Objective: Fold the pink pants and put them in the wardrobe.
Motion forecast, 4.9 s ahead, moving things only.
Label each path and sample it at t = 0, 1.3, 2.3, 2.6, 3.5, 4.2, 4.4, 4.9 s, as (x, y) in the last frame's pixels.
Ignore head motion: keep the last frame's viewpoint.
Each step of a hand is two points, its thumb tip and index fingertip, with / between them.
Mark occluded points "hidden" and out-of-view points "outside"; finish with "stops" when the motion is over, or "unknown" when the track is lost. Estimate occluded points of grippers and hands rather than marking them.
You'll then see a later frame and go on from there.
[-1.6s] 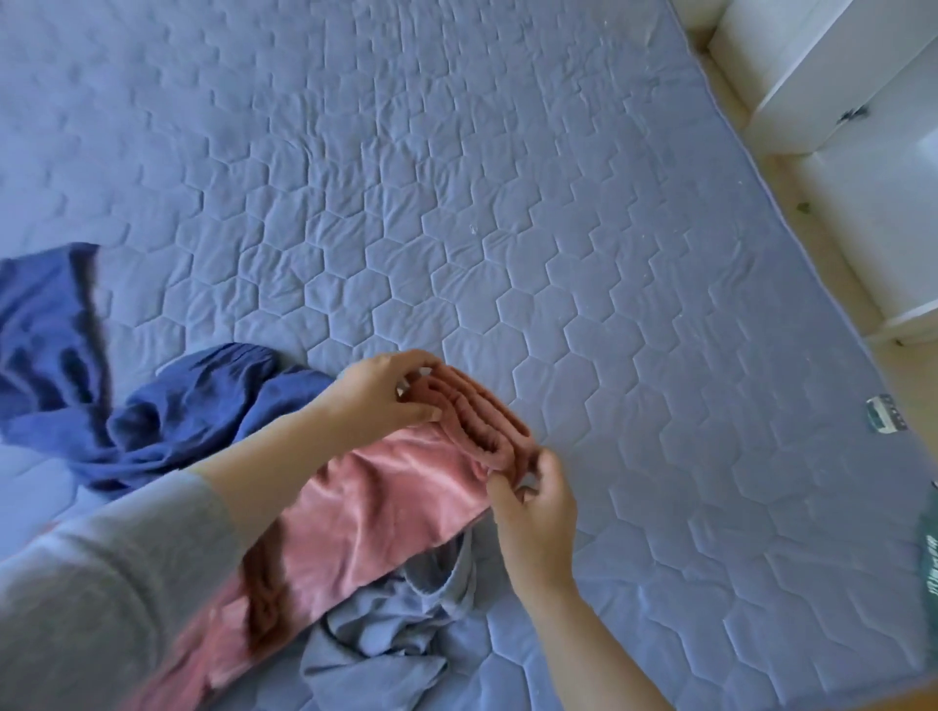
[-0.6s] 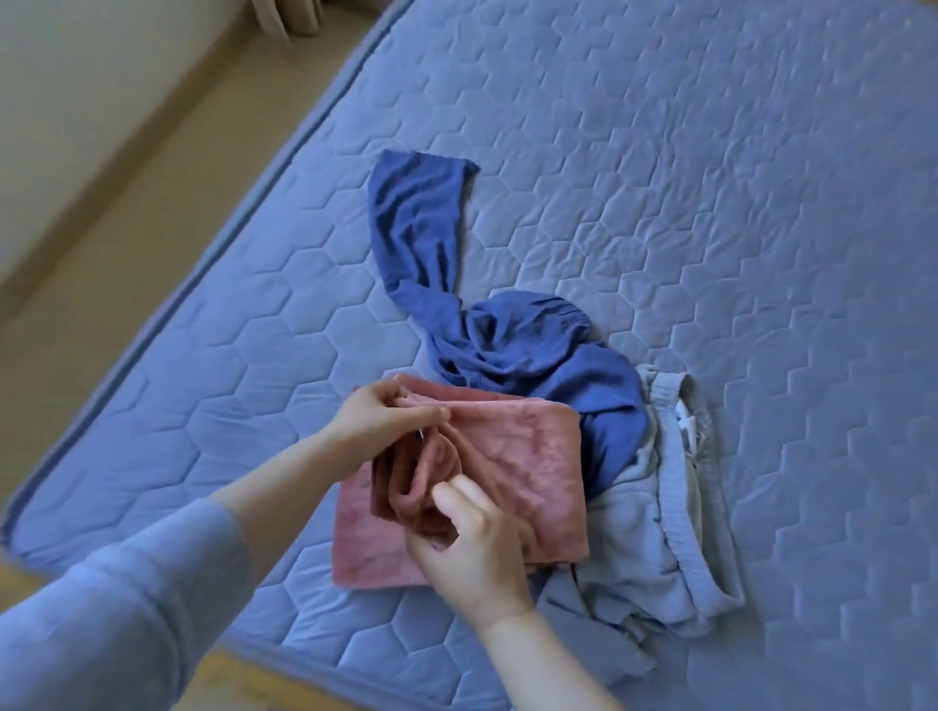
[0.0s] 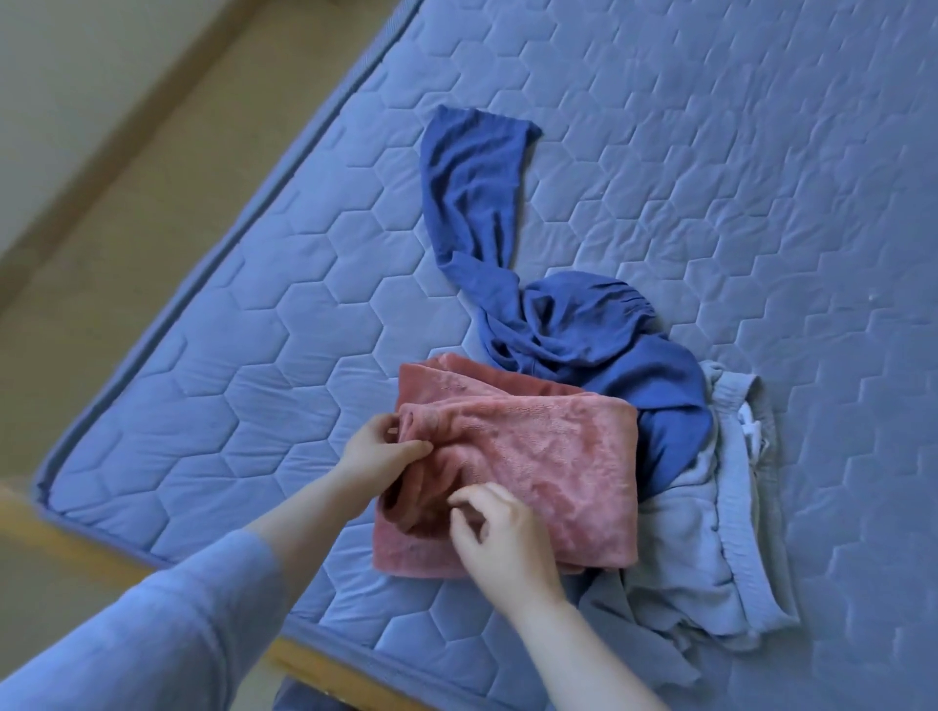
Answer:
pink fleece pants: (506, 466) (523, 474) hidden hidden hidden hidden hidden hidden
right hand: (456, 512)/(448, 503) (599, 486)/(624, 480) unknown

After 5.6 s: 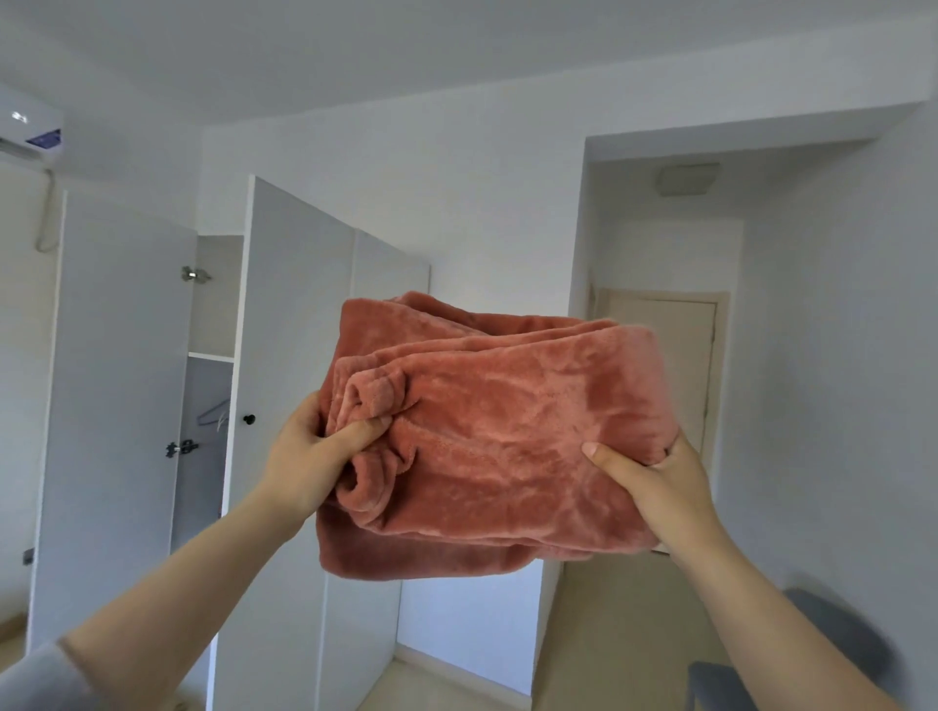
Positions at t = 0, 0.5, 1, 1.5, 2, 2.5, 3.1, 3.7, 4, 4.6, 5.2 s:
pink fleece pants: (494, 437) (438, 399) (401, 386) (325, 387) (217, 378) (145, 359) (96, 350) (137, 347) (181, 342) (245, 335) (253, 347)
left hand: (386, 424)/(367, 385) (367, 391)/(352, 369) (353, 381)/(335, 366) (282, 383)/(253, 373) (163, 377)/(135, 369) (95, 357)/(58, 348) (48, 343)/(16, 334) (96, 340)/(88, 336) (145, 337)/(142, 332) (216, 328)/(220, 326) (244, 333)/(251, 340)
right hand: (581, 448)/(618, 415) (494, 405)/(521, 384) (442, 387)/(460, 371) (360, 386)/(376, 374) (257, 373)/(272, 359) (184, 352)/(201, 338) (142, 338)/(157, 337) (178, 339)/(193, 332) (217, 334)/(232, 327) (270, 328)/(284, 320) (246, 340)/(253, 340)

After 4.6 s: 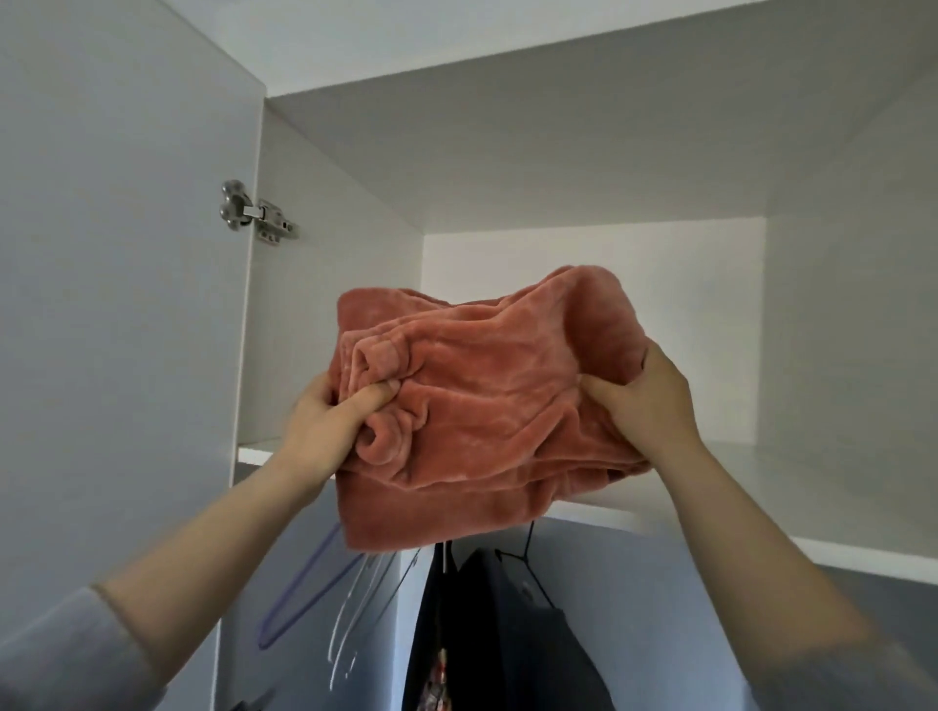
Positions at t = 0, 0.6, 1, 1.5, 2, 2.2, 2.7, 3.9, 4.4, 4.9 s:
pink fleece pants: (487, 406) (482, 437) (488, 441) (513, 433) (529, 442) (539, 443) (524, 436) (533, 416) (530, 412) (529, 409)
left hand: (397, 387)/(386, 375) (430, 390)/(437, 407) (435, 392)/(445, 419) (507, 404)/(512, 415) (497, 484)/(524, 392) (516, 478)/(538, 410) (523, 466)/(530, 409) (510, 439)/(515, 399) stops
right hand: (576, 374)/(608, 342) (494, 423)/(502, 418) (503, 425)/(520, 464) (492, 480)/(488, 401) (567, 473)/(543, 440) (608, 461)/(572, 436) (606, 474)/(566, 435) (544, 434)/(556, 416) stops

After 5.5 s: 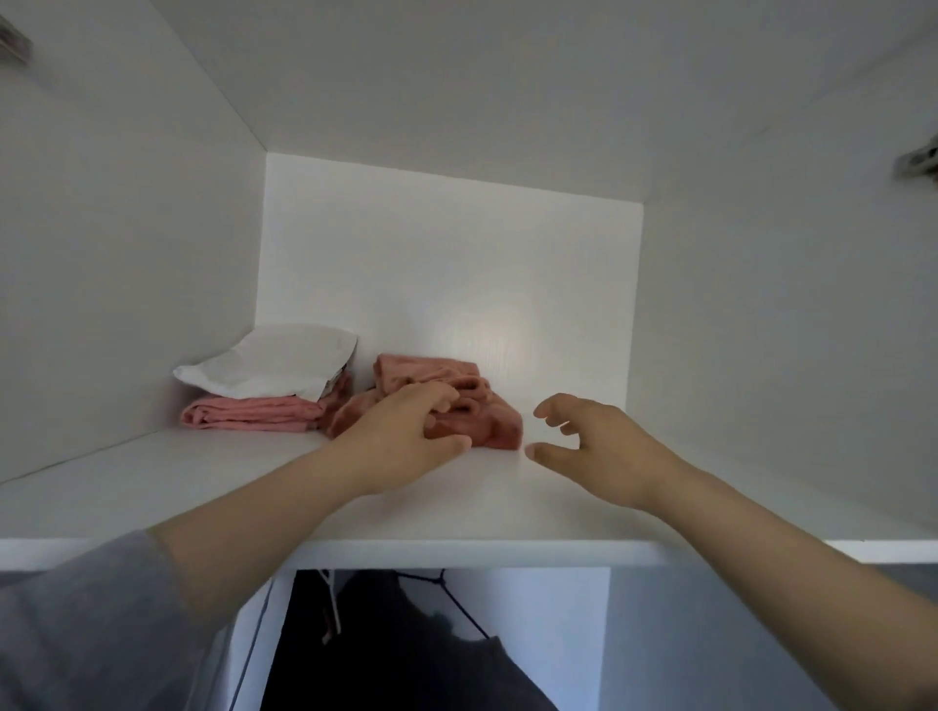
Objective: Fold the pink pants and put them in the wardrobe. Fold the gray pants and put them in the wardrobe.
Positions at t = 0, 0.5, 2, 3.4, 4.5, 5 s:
left hand: (472, 438)/(463, 394) (716, 540)/(720, 496) unknown
right hand: (525, 444)/(530, 412) (918, 588)/(916, 535) unknown

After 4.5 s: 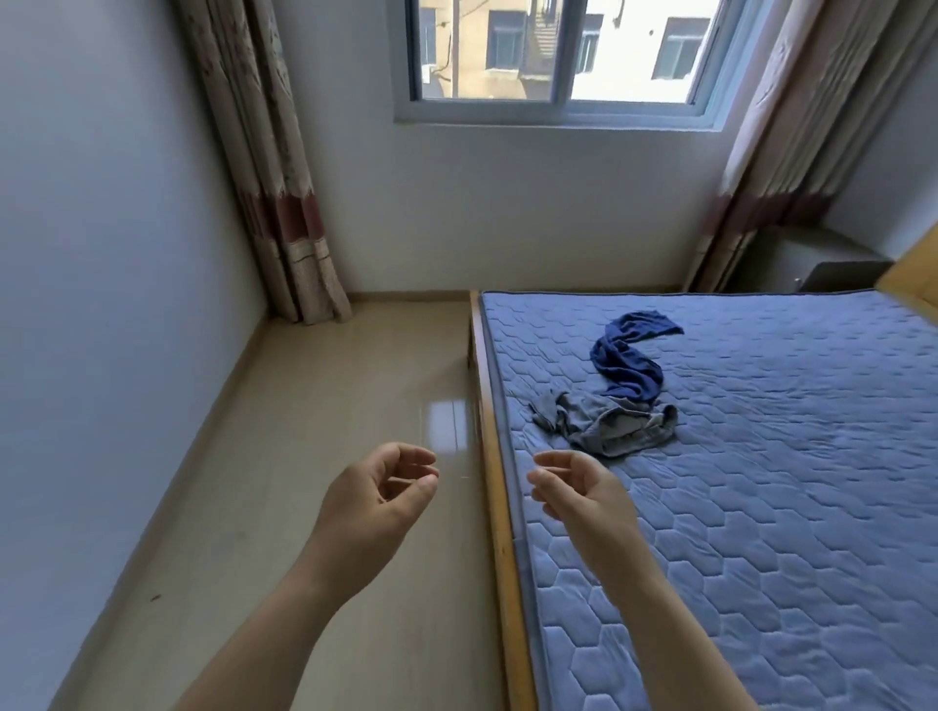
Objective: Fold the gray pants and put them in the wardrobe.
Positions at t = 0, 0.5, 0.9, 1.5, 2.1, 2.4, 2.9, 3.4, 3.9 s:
left hand: (432, 478)/(435, 461) (410, 365)/(413, 356) (459, 298)/(463, 290) (500, 256)/(503, 252) (573, 272)/(575, 272) (594, 296)/(596, 294) (604, 335)/(606, 337) (607, 363)/(609, 364) (630, 345)/(634, 345)
right hand: (532, 472)/(533, 459) (493, 403)/(496, 398) (527, 336)/(527, 333) (543, 314)/(541, 311) (603, 337)/(603, 336) (618, 350)/(618, 345) (606, 387)/(607, 391) (602, 415)/(596, 413) (648, 368)/(649, 366)

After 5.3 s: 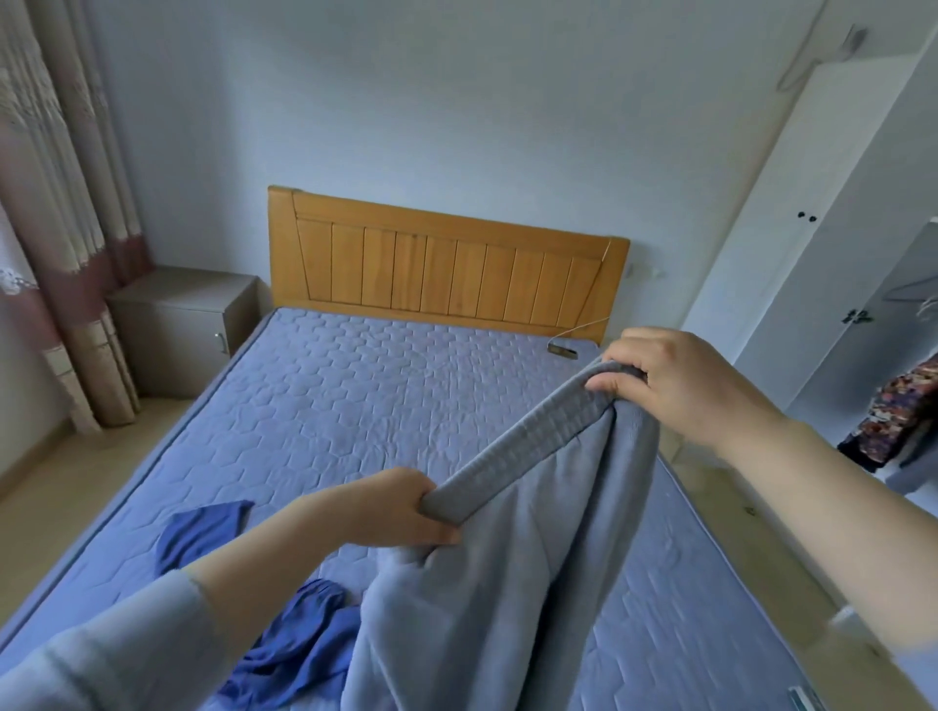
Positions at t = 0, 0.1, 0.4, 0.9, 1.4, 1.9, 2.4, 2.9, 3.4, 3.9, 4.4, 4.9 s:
left hand: (460, 538)/(424, 530) (431, 544)/(394, 543) (385, 503)/(345, 517) (338, 423)/(338, 421) (344, 401)/(325, 408) (350, 378)/(349, 377) (376, 428)/(367, 427) (491, 437)/(480, 434) (476, 410)/(475, 415) (434, 413)/(443, 400) (384, 370)/(404, 354) (348, 366)/(373, 349)
right hand: (591, 379)/(619, 383) (603, 372)/(627, 374) (621, 397)/(661, 401) (621, 528)/(653, 517) (641, 428)/(691, 404) (674, 467)/(703, 477) (640, 451)/(662, 461) (541, 426)/(540, 434) (512, 440)/(511, 393) (506, 446)/(505, 418) (501, 498)/(502, 493) (483, 467)/(486, 404)

